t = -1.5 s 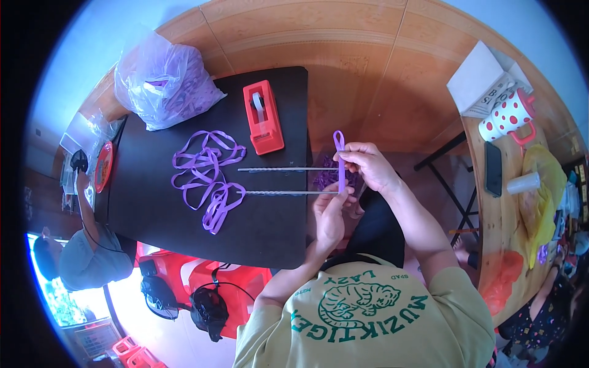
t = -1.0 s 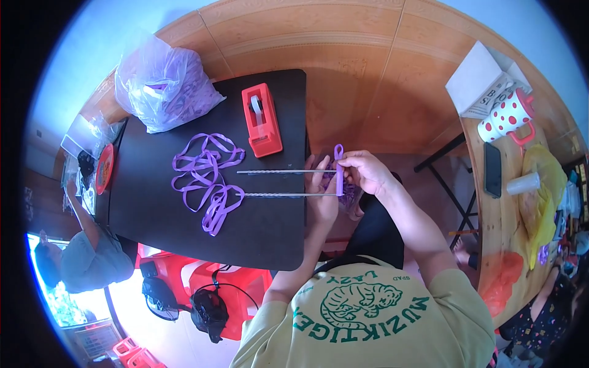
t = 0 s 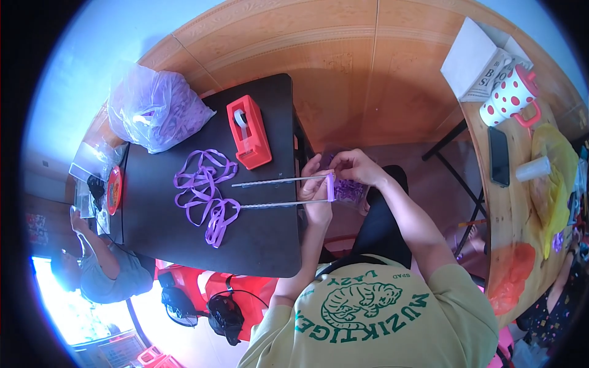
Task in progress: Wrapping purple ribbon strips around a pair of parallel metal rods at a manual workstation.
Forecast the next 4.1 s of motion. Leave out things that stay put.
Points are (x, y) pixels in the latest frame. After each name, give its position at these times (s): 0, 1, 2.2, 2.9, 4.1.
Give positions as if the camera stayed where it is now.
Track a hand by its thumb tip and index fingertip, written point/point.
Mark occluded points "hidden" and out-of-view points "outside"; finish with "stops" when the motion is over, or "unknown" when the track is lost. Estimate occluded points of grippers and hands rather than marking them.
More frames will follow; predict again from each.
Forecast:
right hand: (338, 175)/(331, 169) (345, 187)/(339, 182) (348, 169)/(331, 156) (343, 157)/(337, 155) (341, 147)/(344, 155)

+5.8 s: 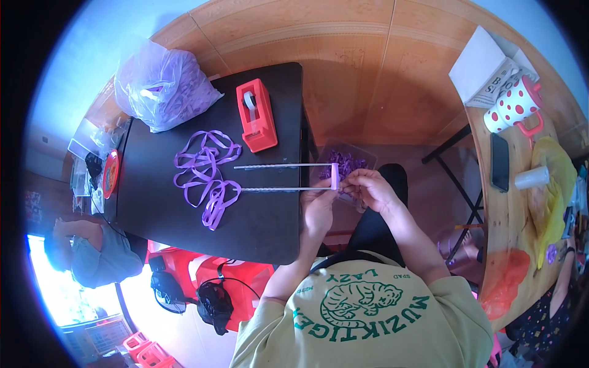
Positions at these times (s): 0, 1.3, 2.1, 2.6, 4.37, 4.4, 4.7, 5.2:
purple ribbon strip: (335, 177) (338, 181) (339, 195) (341, 171) (336, 182) stops
left hand: (336, 189)/(336, 180) (328, 193)/(331, 192) (326, 192)/(339, 186) (324, 193)/(335, 185) (318, 176)/(333, 187) (318, 175)/(333, 187) (323, 172)/(333, 183) (327, 174)/(331, 184)
right hand: (353, 178)/(350, 178) (355, 175)/(351, 177) (255, 119)/(256, 122) (261, 148)/(264, 150) (344, 174)/(344, 179) stops

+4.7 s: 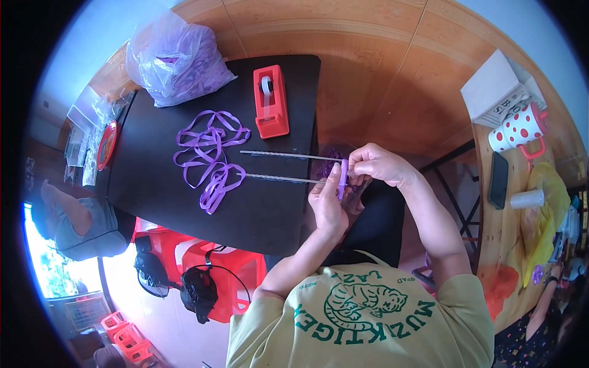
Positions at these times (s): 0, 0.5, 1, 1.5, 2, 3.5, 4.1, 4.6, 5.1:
left hand: (332, 167)/(340, 179) (334, 170)/(337, 180) (330, 169)/(335, 175) (333, 181)/(338, 185) (337, 181)/(341, 180) (343, 180)/(346, 178) (343, 179)/(345, 176) (339, 179)/(343, 175) (335, 179)/(340, 176)
right hand: (352, 170)/(351, 178) (350, 171)/(352, 178) (350, 177)/(344, 176) (337, 175)/(332, 174) (329, 167)/(321, 166) (338, 169)/(343, 168) (339, 170)/(346, 168) (350, 171)/(350, 170) (354, 162)/(356, 166)

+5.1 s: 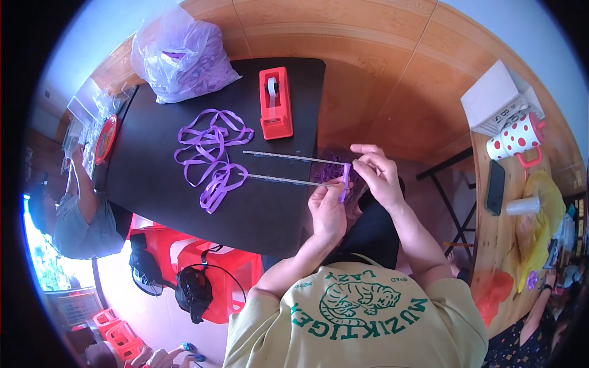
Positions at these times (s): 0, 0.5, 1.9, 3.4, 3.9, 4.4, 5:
purple ribbon strip: (220, 187) (220, 187) (220, 187) (138, 141) (358, 207) (362, 223) (358, 210)
left hand: (337, 183)/(342, 179) (341, 185)/(344, 181) (360, 214)/(364, 216) (136, 92)/(158, 85) (298, 233)/(311, 227) (365, 233)/(366, 224) (356, 223)/(361, 215)
right hand: (357, 166)/(358, 171) (350, 176)/(352, 179) (347, 174)/(352, 162) (307, 157)/(300, 126) (439, 177)/(433, 168) (368, 235)/(357, 209) (370, 207)/(365, 200)

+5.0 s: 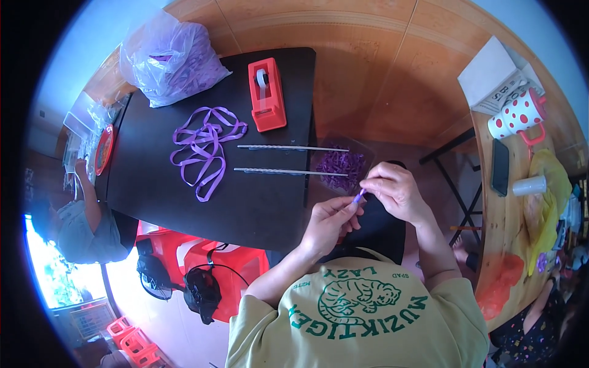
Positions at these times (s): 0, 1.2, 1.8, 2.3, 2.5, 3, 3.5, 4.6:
purple ribbon strip: (359, 197) (342, 164) (342, 177) (341, 168) (342, 166) (343, 171) (342, 180) (347, 148)
left hand: (357, 211)/(362, 202) (343, 170)/(337, 162) (343, 174)/(343, 172) (344, 186)/(345, 184) (341, 187)/(340, 186) (330, 189)/(335, 179) (339, 183)/(345, 186) (334, 152)/(347, 139)
right hand: (370, 193)/(365, 186) (344, 165)/(343, 166) (343, 200)/(338, 196) (352, 186)/(349, 180) (338, 186)/(337, 180) (341, 193)/(336, 194) (358, 197)/(355, 194) (345, 134)/(343, 140)

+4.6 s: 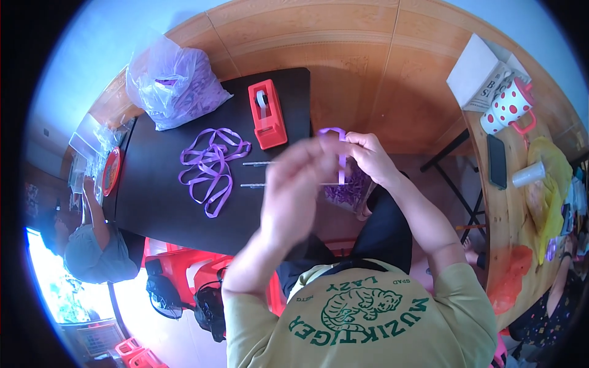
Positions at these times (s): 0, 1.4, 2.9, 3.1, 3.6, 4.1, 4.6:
purple ribbon strip: (341, 158) (338, 163) (337, 175) stops
left hand: (327, 160)/(339, 148) (342, 148)/(337, 152) (337, 185)/(335, 173) (337, 183)/(338, 172) (337, 181)/(339, 177) (341, 192)/(343, 191) (339, 193)/(343, 194)
right hand: (340, 146)/(339, 152) (356, 151)/(348, 145) (339, 192)/(341, 194) (339, 193)/(341, 194) (342, 197)/(338, 200) (343, 209)/(339, 209) (362, 199)/(361, 194)

